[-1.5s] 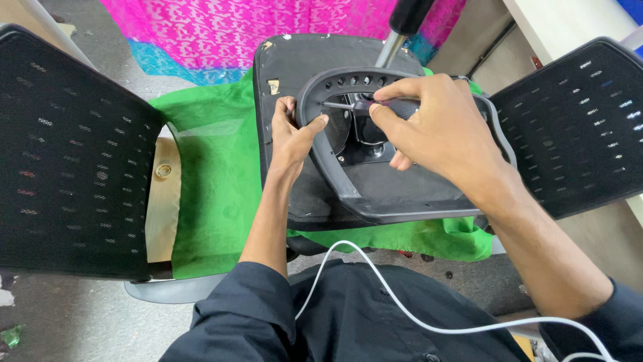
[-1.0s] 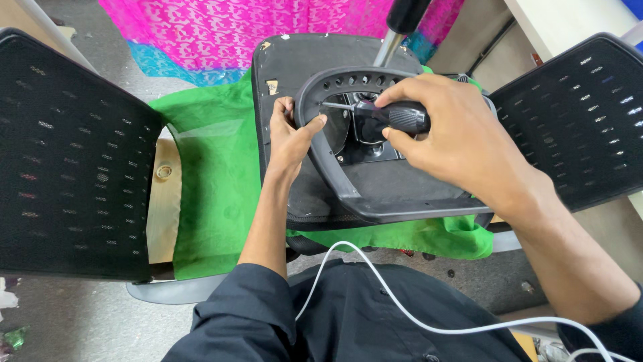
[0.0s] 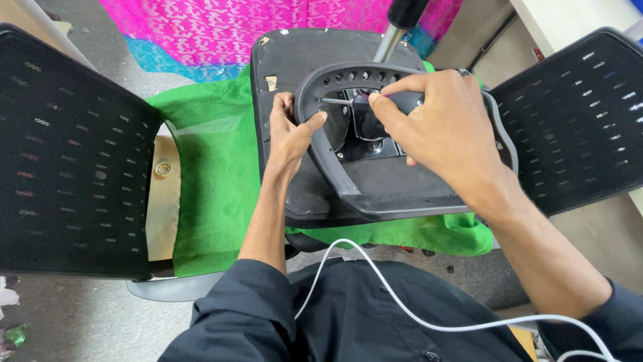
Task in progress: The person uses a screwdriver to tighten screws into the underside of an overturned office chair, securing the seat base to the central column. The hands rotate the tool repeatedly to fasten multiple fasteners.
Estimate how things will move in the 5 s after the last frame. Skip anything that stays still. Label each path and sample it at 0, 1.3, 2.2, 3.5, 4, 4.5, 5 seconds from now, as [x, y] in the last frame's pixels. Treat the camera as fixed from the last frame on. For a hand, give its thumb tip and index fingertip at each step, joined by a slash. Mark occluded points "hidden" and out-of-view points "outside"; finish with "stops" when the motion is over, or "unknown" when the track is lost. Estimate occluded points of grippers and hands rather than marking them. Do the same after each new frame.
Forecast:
black-handled screwdriver: [374, 103] [371, 113] [415, 129] [470, 180] [464, 181] [451, 182] [446, 185]
gray plastic loop armrest: [387, 73] [390, 75] [397, 78] [409, 82] stops
small metal screw: hidden hidden hidden [417, 154] [391, 149] [383, 155] [369, 158]
left hand: [323, 115]/[295, 104] [325, 115]/[296, 105] [327, 115]/[296, 99] [324, 116]/[280, 87] [371, 148]/[367, 133] [380, 154]/[379, 147] [361, 158]/[366, 156]
right hand: [375, 102]/[382, 99] [376, 136]/[370, 104] [434, 136]/[428, 125] [482, 189]/[483, 177] [497, 188]/[482, 179] [484, 190]/[469, 179] [483, 192]/[466, 182]

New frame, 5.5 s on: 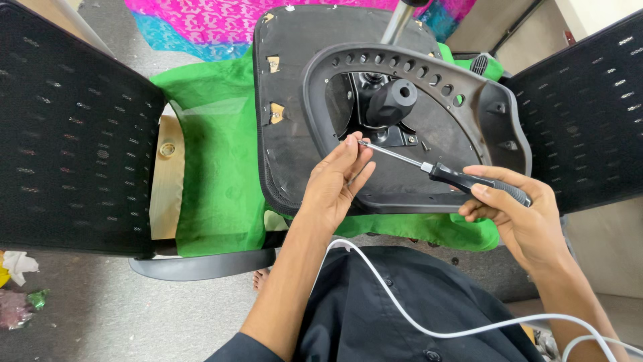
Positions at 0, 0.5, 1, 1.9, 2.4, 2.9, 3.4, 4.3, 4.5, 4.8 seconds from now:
black-handled screwdriver: [445, 175] [443, 171] [443, 166] [407, 155] [404, 157] [401, 165] [396, 177] [393, 174] [393, 174] [398, 169]
small metal screw: [362, 142] [358, 137] [351, 137] [338, 137] stops
left hand: [351, 141]/[362, 137] [350, 138]/[360, 132] [339, 139]/[347, 141] [336, 145]/[321, 128] [338, 145]/[325, 134] stops
right hand: [480, 189]/[467, 172] [477, 184]/[465, 168] [476, 177]/[466, 163] [420, 166]/[417, 151] [419, 170]/[422, 153] [413, 185]/[426, 166] [425, 168]/[411, 174] [410, 171]/[407, 175] [410, 173]/[418, 181] [411, 196]/[426, 164]

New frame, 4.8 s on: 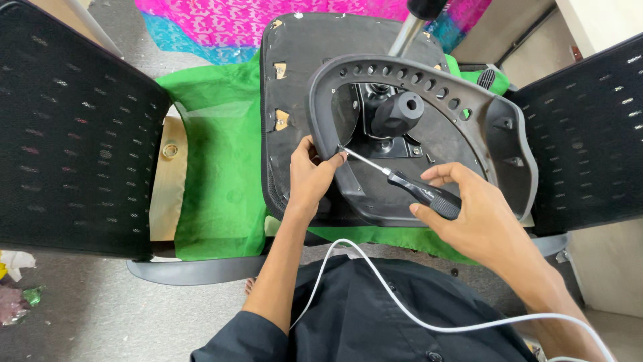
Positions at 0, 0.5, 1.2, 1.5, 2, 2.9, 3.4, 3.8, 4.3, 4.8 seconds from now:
black-handled screwdriver: [403, 182] [397, 188] [407, 178] [403, 169] [404, 168] [397, 163] [399, 162] [390, 169] [388, 174] [386, 172]
right hand: [415, 210]/[430, 177] [407, 193]/[403, 195] [420, 209]/[423, 173] [405, 187]/[414, 160] [415, 160]/[428, 192] [399, 165]/[417, 167] [402, 192]/[407, 155] [395, 189]/[399, 167] [375, 193]/[397, 158] [398, 172]/[397, 187]

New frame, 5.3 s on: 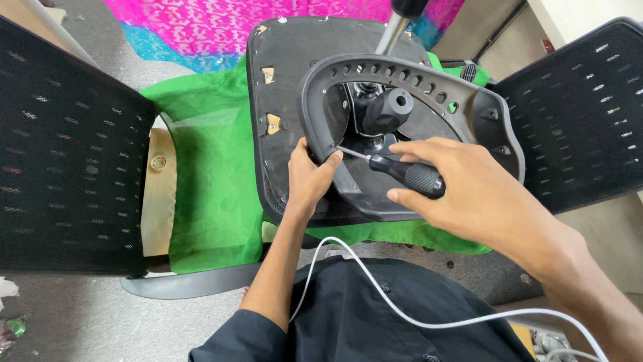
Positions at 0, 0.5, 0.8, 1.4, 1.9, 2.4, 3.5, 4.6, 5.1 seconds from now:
black-handled screwdriver: [390, 167] [379, 170] [384, 164] [384, 166] [389, 157] [387, 161] [385, 156] [390, 151] [390, 154]
right hand: [388, 193]/[390, 145] [386, 182]/[385, 162] [391, 156]/[389, 152] [392, 194]/[390, 154] [387, 171]/[401, 160] [398, 184]/[391, 150] [386, 167]/[405, 177] [384, 156]/[402, 155] [408, 183]/[410, 148]

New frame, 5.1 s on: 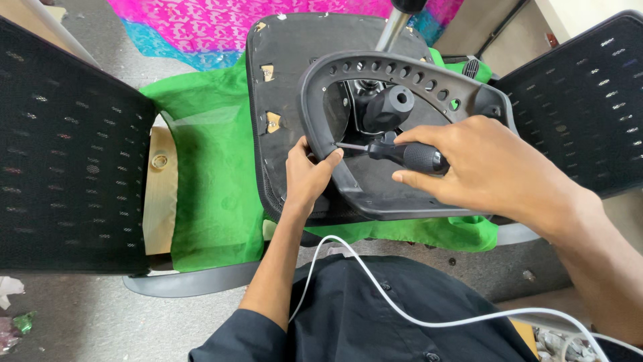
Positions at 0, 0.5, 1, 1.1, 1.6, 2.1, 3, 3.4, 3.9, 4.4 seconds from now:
right hand: [409, 181]/[411, 146] [383, 165]/[402, 151] [389, 176]/[394, 137] [385, 171]/[395, 139] [393, 175]/[393, 130] [392, 154]/[398, 143] [383, 158]/[394, 142] [396, 182]/[395, 138] [385, 158]/[397, 149] [401, 170]/[404, 139]

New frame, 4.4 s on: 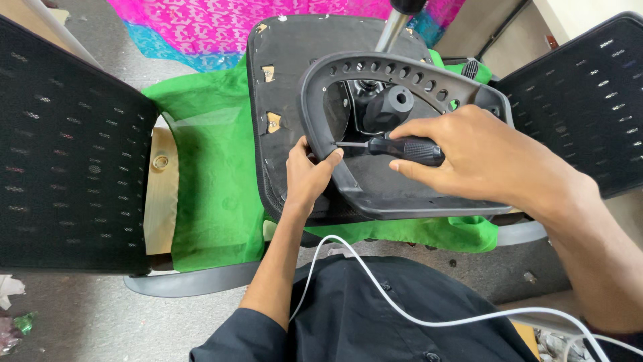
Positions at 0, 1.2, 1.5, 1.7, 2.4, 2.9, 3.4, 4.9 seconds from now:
right hand: [400, 169]/[403, 138] [390, 151]/[395, 143] [398, 181]/[395, 139] [403, 174]/[402, 146] [399, 179]/[387, 137] [393, 172]/[411, 149] [394, 179]/[389, 143] [391, 170]/[401, 152]

